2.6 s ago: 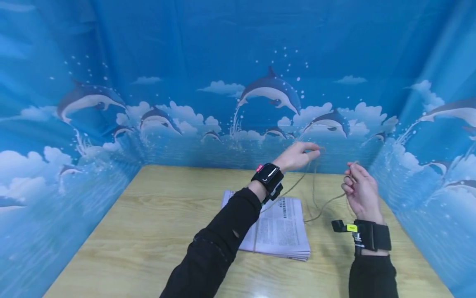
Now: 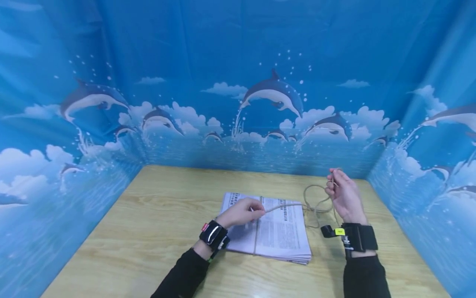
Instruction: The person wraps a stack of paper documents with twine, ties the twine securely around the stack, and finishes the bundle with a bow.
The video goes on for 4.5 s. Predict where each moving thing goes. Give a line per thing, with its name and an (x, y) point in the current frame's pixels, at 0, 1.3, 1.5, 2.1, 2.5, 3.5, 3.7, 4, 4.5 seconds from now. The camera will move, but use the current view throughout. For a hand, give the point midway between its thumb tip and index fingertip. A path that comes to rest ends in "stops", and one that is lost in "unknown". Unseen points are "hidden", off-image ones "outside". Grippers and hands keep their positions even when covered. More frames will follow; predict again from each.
brown twine: (301, 207) (278, 208) (276, 208) (262, 212) stops
left hand: (264, 214) (236, 200) (232, 196) (228, 197) (230, 205) (241, 201) (239, 210) (236, 209) (243, 206)
right hand: (331, 171) (266, 164) (255, 164) (246, 193) (264, 205) (262, 216) (261, 212) (261, 215) (259, 217)

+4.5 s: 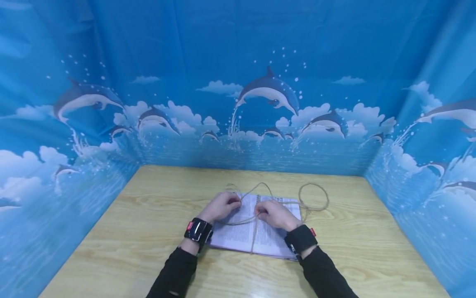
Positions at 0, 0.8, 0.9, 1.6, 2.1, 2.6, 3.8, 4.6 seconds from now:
brown twine: (260, 210) (259, 209) (259, 209) (260, 210) (259, 211) (259, 212) (270, 213) (270, 213)
left hand: (240, 205) (247, 212) (248, 211) (250, 215) (249, 214) (246, 213) (268, 206) (271, 199)
right hand: (256, 216) (261, 212) (261, 212) (261, 215) (263, 222) (285, 231) (297, 216) (298, 213)

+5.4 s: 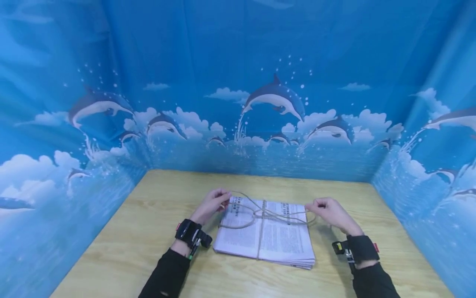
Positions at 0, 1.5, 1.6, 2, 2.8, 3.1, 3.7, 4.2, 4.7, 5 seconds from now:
stack of printed papers: (265, 230) (265, 230) (265, 230) (265, 230) (269, 230) (271, 230) (267, 228) (266, 228) (263, 223) (264, 220)
left hand: (230, 196) (177, 197) (186, 192) (229, 211) (232, 211) (233, 204) (222, 215) (221, 217) (220, 220) (223, 229)
right hand: (310, 211) (312, 227) (308, 225) (303, 212) (298, 224) (302, 229) (289, 208) (297, 229) (297, 221) (299, 215)

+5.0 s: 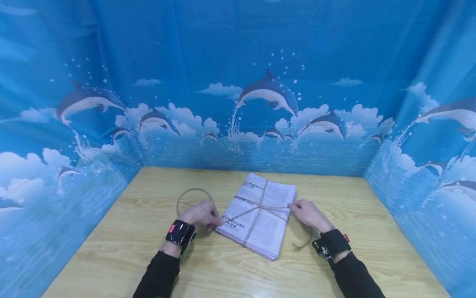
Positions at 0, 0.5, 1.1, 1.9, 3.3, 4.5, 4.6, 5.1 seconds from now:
left hand: (217, 225) (222, 202) (217, 208) (209, 215) (206, 212) (198, 193) (200, 188) (213, 168)
right hand: (292, 210) (294, 212) (291, 207) (295, 215) (295, 197) (288, 192) (286, 191) (274, 185)

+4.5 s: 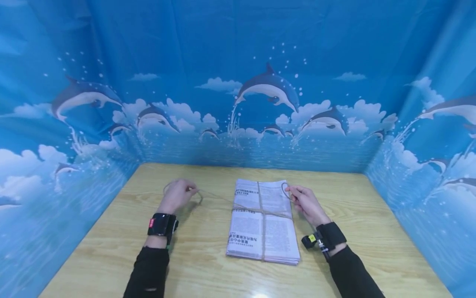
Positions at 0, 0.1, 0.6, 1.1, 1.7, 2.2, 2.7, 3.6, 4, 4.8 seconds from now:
left hand: (197, 191) (199, 185) (212, 165) (244, 173) (260, 182) (260, 189) (256, 193) (249, 198) (253, 184) (254, 191)
right hand: (288, 190) (287, 188) (274, 182) (260, 186) (261, 185) (261, 185) (268, 182) (264, 181) stops

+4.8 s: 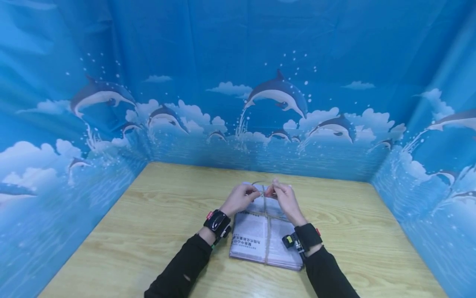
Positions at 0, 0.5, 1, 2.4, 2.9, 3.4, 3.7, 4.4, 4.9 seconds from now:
left hand: (259, 194) (248, 193) (227, 179) (211, 193) (210, 195) (210, 197) (230, 211) (245, 206) (255, 195)
right hand: (269, 185) (278, 186) (305, 182) (344, 199) (342, 198) unknown

